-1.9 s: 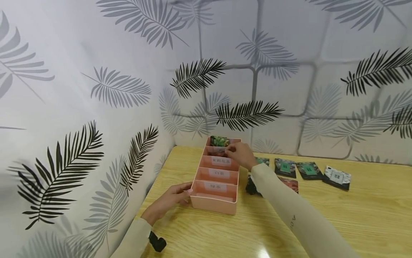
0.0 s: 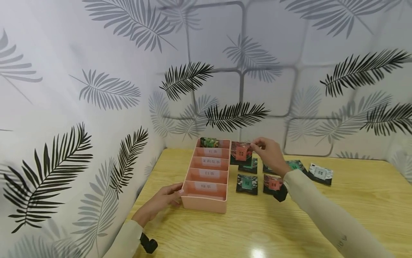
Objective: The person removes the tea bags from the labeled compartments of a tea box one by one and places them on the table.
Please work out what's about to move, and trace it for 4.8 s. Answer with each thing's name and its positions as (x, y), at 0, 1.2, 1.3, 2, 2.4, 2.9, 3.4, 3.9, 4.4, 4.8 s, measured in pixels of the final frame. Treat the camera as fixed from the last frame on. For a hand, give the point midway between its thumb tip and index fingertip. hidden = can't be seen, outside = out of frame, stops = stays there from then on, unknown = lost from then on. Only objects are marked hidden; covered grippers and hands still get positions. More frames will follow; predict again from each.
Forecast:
red tea bag: (241, 153) (272, 166) (273, 167) (295, 178) (301, 186) (303, 190) (303, 191) stops
right hand: (248, 144) (277, 155) (278, 156) (298, 167) (303, 174) (305, 179) (304, 179) (300, 175) (284, 162) (268, 156)

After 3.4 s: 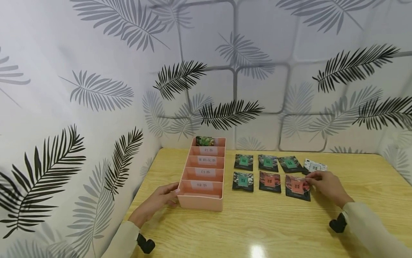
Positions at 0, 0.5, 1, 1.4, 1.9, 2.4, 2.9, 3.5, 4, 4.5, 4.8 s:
right hand: (299, 175) (295, 171) (279, 159) (263, 153) (247, 148) (230, 143) (217, 138) (212, 138) (210, 142) (212, 136) (216, 130)

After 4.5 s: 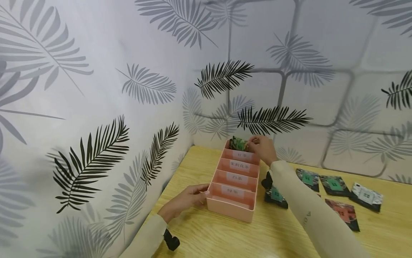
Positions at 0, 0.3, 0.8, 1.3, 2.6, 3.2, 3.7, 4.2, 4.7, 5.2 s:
green tea bag: (240, 144) (246, 140) (255, 140) (264, 146) (300, 171) (318, 180) (339, 191) (362, 203) (384, 214) (386, 225)
right hand: (246, 141) (252, 135) (262, 134) (271, 139) (304, 160) (322, 170) (343, 179) (365, 188) (387, 198) (388, 206)

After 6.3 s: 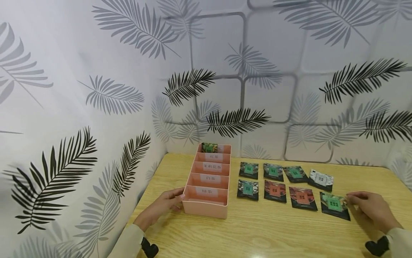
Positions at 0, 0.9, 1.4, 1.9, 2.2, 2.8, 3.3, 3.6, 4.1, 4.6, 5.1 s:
right hand: (338, 189) (324, 177) (312, 171) (300, 167) (291, 164) (276, 159) (260, 155) (249, 153) (231, 150) (221, 146) (214, 143)

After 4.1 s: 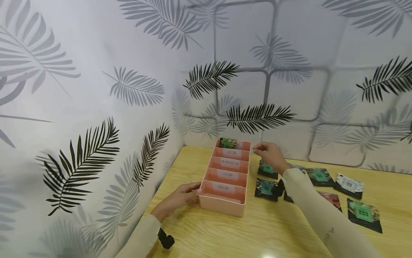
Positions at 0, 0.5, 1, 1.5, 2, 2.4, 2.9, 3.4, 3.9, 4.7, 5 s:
green tea bag: (228, 143) (228, 143) (227, 142) (228, 144) (229, 145) (230, 143) (237, 138) (247, 140) (258, 150) (269, 167) (269, 174)
right hand: (251, 148) (239, 143) (232, 139) (229, 146) (231, 146) (235, 139) (243, 133) (254, 135) (265, 144) (277, 159) (277, 165)

